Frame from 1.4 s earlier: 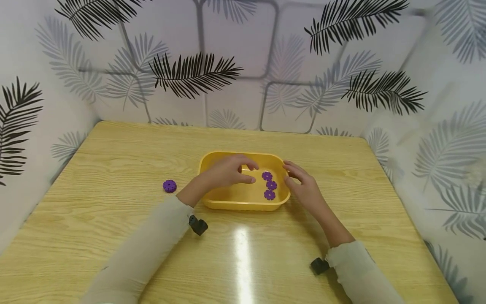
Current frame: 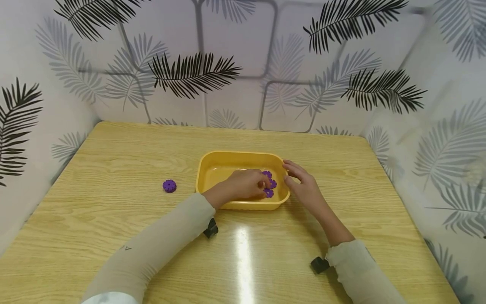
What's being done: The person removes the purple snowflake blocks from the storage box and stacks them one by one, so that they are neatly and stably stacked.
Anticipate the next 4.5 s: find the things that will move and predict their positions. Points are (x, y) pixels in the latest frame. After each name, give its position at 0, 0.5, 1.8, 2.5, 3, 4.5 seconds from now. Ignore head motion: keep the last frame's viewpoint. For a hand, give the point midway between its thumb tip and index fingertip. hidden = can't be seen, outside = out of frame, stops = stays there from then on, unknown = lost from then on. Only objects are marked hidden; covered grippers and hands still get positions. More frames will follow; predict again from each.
purple snowflake block: (269, 193) (269, 192) (268, 188) (260, 166) (237, 160) (166, 181)
left hand: (268, 189) (267, 188) (269, 186) (261, 168) (239, 162) (175, 179)

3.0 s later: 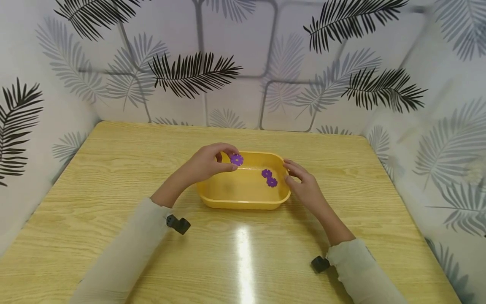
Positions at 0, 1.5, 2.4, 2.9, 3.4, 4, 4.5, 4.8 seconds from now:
purple snowflake block: (237, 160) (166, 180) (168, 182) stops
left hand: (239, 162) (176, 179) (178, 181) (177, 182) (178, 181) (177, 177) (210, 160) (232, 159)

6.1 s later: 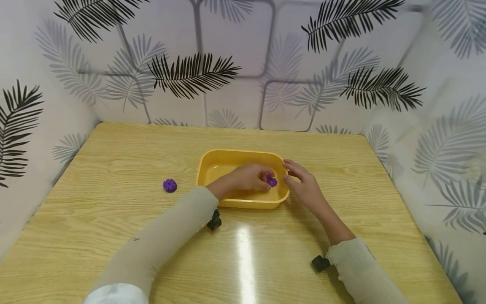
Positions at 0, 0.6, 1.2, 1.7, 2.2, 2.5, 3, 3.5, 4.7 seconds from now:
purple snowflake block: (272, 182) (270, 184) (269, 184) (268, 183) (267, 183) (269, 179) (262, 167) (225, 152) (169, 177)
left hand: (272, 180) (271, 182) (270, 182) (269, 182) (269, 182) (270, 180) (264, 168) (231, 155) (179, 175)

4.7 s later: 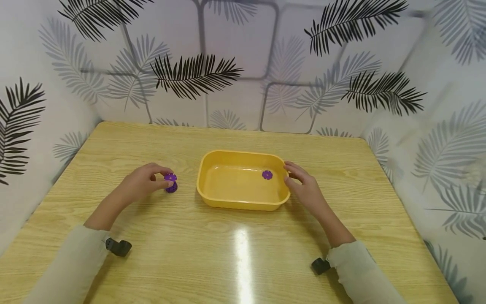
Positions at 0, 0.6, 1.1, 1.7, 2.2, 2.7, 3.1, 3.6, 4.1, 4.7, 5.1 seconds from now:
purple snowflake block: (267, 175) (267, 175) (267, 175) (267, 175) (267, 175) (267, 175) (267, 175) (262, 181) stops
left hand: (179, 176) (179, 180) (179, 181) (181, 173) (223, 164) (257, 173) (266, 177) stops

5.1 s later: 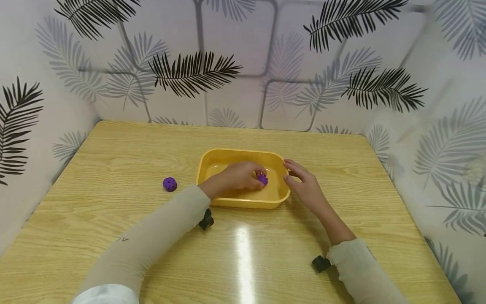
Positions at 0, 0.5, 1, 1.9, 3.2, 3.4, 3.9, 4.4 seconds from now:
purple snowflake block: (263, 179) (260, 167) (239, 157) (176, 165) (169, 180) stops
left hand: (265, 179) (262, 168) (241, 159) (185, 166) (178, 178) stops

